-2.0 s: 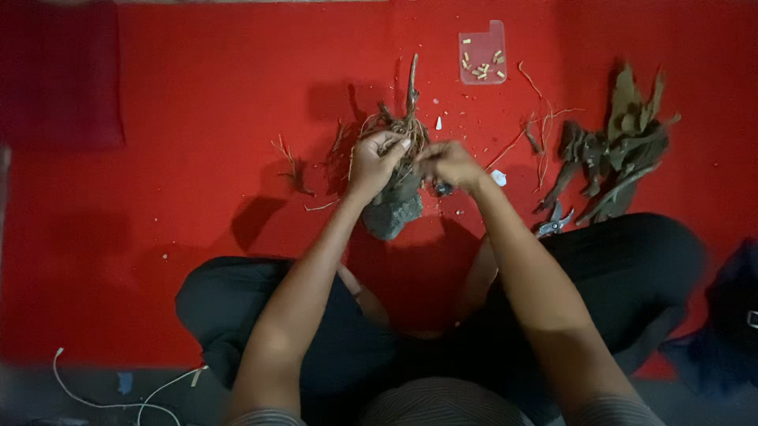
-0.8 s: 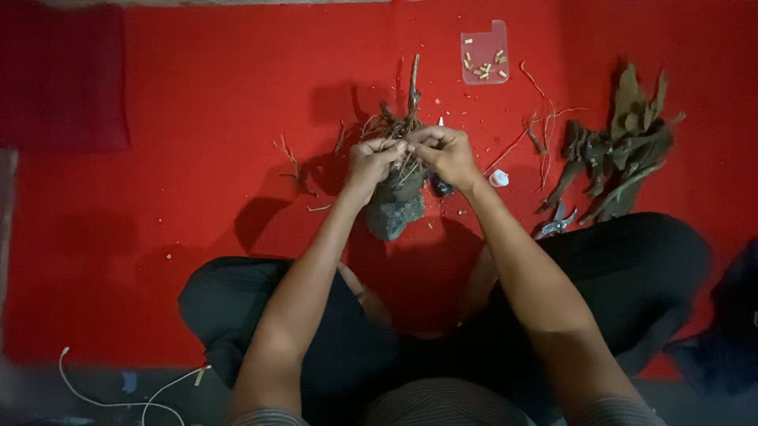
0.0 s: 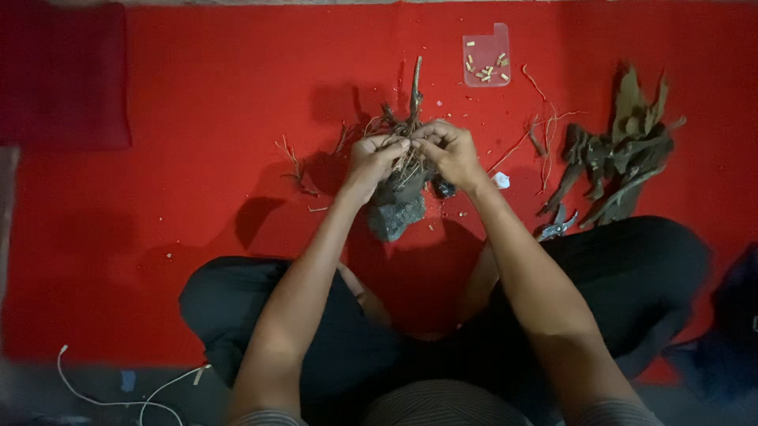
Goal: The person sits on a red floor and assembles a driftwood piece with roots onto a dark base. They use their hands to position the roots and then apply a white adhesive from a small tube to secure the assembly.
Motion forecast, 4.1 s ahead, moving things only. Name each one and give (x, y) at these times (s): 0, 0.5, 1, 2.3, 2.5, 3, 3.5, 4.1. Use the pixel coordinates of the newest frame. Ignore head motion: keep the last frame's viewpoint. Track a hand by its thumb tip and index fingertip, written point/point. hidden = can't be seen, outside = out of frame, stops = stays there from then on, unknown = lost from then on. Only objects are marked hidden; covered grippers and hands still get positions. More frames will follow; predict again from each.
left hand: (411, 143)/(412, 143) (407, 142)/(404, 149) (404, 142)/(405, 141) (408, 170)/(411, 168) (404, 168)/(409, 169) (402, 166)/(404, 165) (370, 163)/(375, 168) (355, 168)/(359, 172)
right hand: (414, 143)/(413, 137) (411, 142)/(411, 136) (451, 139)/(447, 137) (419, 176)/(415, 174) (416, 166)/(415, 162) (426, 183)/(424, 179) (377, 229)/(382, 225) (357, 219)/(362, 225)

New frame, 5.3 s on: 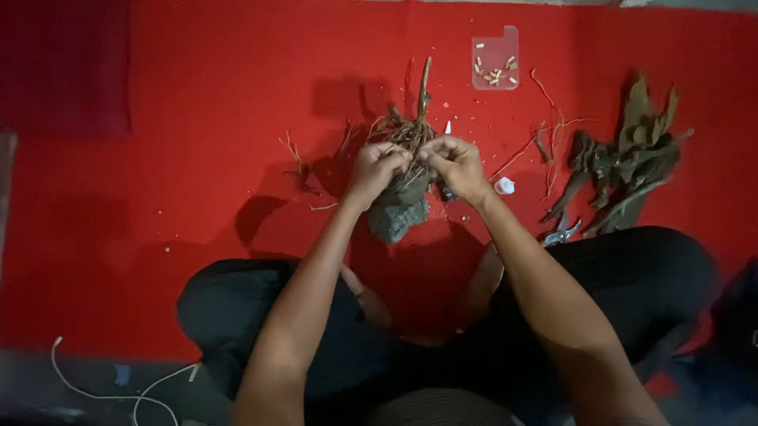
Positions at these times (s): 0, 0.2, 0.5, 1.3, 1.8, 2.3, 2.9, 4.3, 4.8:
left hand: (408, 156)/(409, 163) (416, 149)/(417, 153) (423, 147)/(421, 152) (421, 144)/(420, 148) (418, 147)/(417, 151) (403, 118)/(415, 131) (414, 123)/(418, 166) (415, 164)/(417, 158) (412, 162)/(411, 155)

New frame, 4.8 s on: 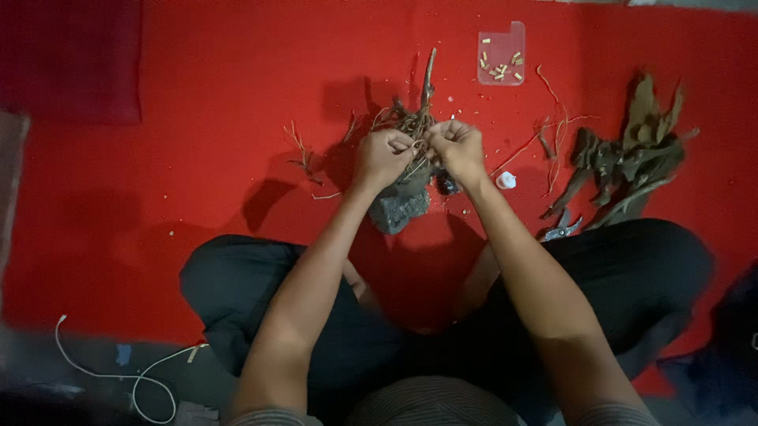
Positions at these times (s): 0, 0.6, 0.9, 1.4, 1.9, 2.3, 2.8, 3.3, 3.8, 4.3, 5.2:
left hand: (413, 149)/(413, 143) (416, 144)/(417, 139) (416, 144)/(417, 138) (406, 148)/(408, 142) (397, 149)/(402, 147) (394, 163)/(395, 160) (391, 169)/(391, 164) (404, 157)/(403, 155) stops
right hand: (430, 137)/(430, 131) (426, 132)/(427, 131) (432, 126)/(434, 125) (432, 136)/(431, 134) (431, 157)/(429, 151) (428, 159)/(427, 154) (430, 160)/(429, 155) (426, 162)/(427, 158) (422, 166)/(423, 161) (415, 156)/(416, 150) (412, 158)/(409, 156)

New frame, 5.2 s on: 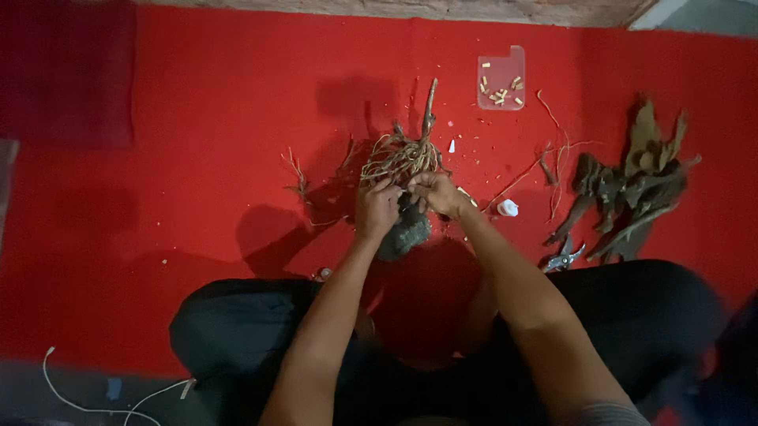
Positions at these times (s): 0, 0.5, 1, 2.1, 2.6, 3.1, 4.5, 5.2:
left hand: (400, 189)/(402, 188) (401, 190)/(401, 189) (402, 188)/(399, 188) (401, 192)/(401, 191) (401, 188)/(401, 188) (402, 190)/(400, 193) (367, 178)/(368, 185) (393, 211)/(390, 212)
right hand: (412, 188)/(408, 186) (412, 190)/(408, 187) (409, 189)/(408, 185) (415, 193)/(408, 186) (409, 196)/(405, 190) (407, 197)/(405, 193) (409, 207)/(407, 190) (410, 209)/(407, 190)

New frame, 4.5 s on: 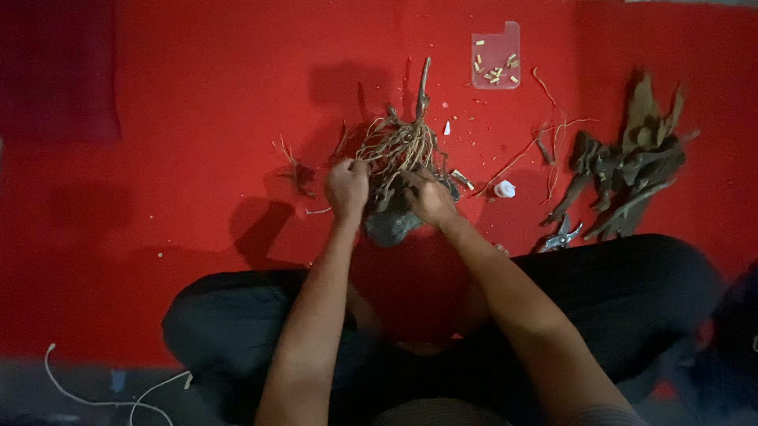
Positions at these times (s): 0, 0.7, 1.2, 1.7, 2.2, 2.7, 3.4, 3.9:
thin tan root strand: (392, 180) (392, 182) (392, 184) (393, 183) (402, 175) (404, 171) hidden hidden
left hand: (361, 164)/(362, 172) (388, 197)/(386, 198) (367, 181)/(367, 187) (382, 181)/(369, 167) (399, 177)/(394, 176) stops
right hand: (405, 192)/(402, 175) (406, 194)/(402, 175) (407, 192)/(403, 177) (407, 194)/(402, 175) (407, 194)/(402, 175) (406, 194)/(402, 176) (439, 173)/(436, 165) (486, 176)/(505, 159)

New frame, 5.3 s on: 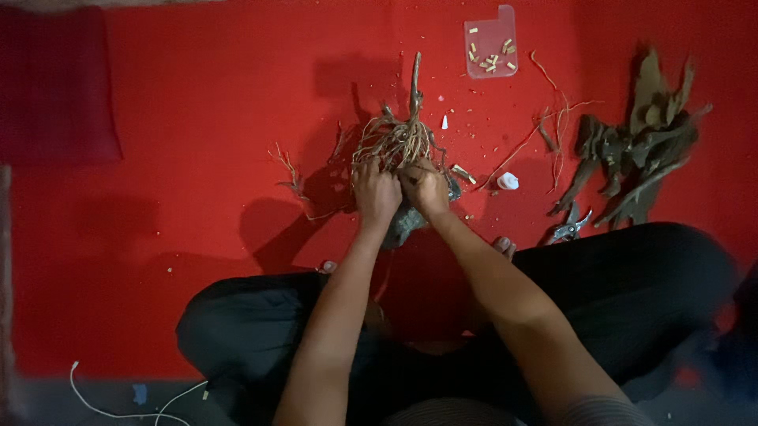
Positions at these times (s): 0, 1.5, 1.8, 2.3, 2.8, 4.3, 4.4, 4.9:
right hand: (400, 175)/(399, 172) (408, 177)/(408, 168) (407, 179)/(405, 169) (405, 179)/(401, 167) (400, 187)/(397, 173) (398, 190)/(398, 170) (397, 190)/(400, 170) (405, 185)/(404, 166)

